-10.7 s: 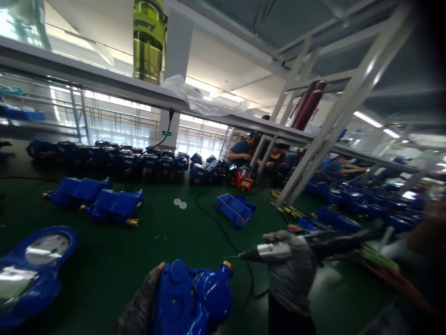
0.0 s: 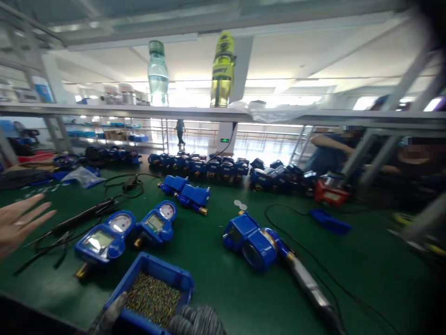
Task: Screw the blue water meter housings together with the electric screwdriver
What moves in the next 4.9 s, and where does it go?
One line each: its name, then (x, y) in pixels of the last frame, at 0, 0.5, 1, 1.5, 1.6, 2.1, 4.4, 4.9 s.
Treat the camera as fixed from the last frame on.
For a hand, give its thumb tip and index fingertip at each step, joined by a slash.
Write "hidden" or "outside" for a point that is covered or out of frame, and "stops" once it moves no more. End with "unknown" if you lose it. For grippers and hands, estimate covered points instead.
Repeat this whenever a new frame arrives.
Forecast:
electric screwdriver: (308, 284) (308, 284) (308, 284) (304, 269) (305, 268) (411, 271) (318, 256) (327, 249)
blue bin of screws: (150, 298) (226, 241) (331, 237) (333, 241) stops
blue water meter: (251, 242) (251, 242) (251, 243) (256, 253) (255, 256) (252, 271) hidden (251, 251)
right hand: outside/(172, 333) (246, 283)/(247, 282) (339, 245)/(342, 244) (312, 295)/(301, 265) (311, 289)/(308, 261) (403, 247)/(388, 239) (300, 239)/(286, 248) unknown

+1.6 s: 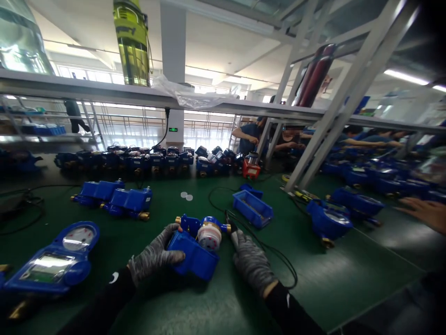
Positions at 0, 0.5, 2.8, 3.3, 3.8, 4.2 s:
electric screwdriver: (236, 238) (288, 229) (236, 241) (241, 234) (246, 227) (230, 225)
blue water meter: (197, 248) (196, 263) hidden (194, 244) (191, 270) (192, 269)
left hand: (182, 254)/(181, 230) (187, 296)/(175, 256) unknown
right hand: (241, 255)/(238, 232) (284, 215)/(277, 207) (221, 232)/(213, 240) unknown

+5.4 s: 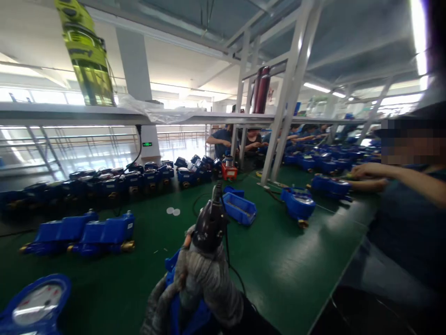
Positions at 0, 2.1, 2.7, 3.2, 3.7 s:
electric screwdriver: (205, 244) (227, 236) (235, 237) stops
blue water meter: hidden (198, 303) (198, 304) (198, 276) (170, 275)
right hand: (180, 251)/(185, 242) (203, 257)/(206, 251) (217, 329)/(208, 274) (221, 265)/(212, 264) (187, 265)/(179, 269)

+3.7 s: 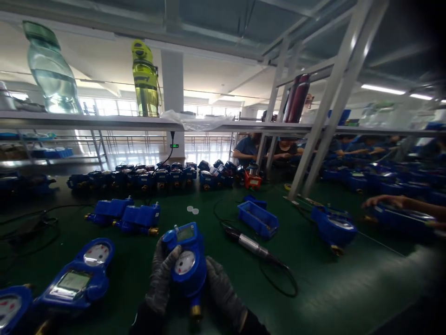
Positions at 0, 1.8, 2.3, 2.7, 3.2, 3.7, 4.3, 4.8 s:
electric screwdriver: (253, 246) (253, 246) (253, 246) (253, 246) (261, 217) (223, 204) (212, 202) (213, 204)
blue water meter: (187, 262) hidden hidden hidden (195, 282) stops
blue meter display cover: (184, 234) outside hidden hidden hidden hidden hidden hidden
right hand: (202, 257)/(194, 260) outside outside (254, 274)/(246, 255) (251, 209)/(249, 208) (209, 200)/(213, 195) (194, 203)/(199, 198) (194, 204)/(202, 203)

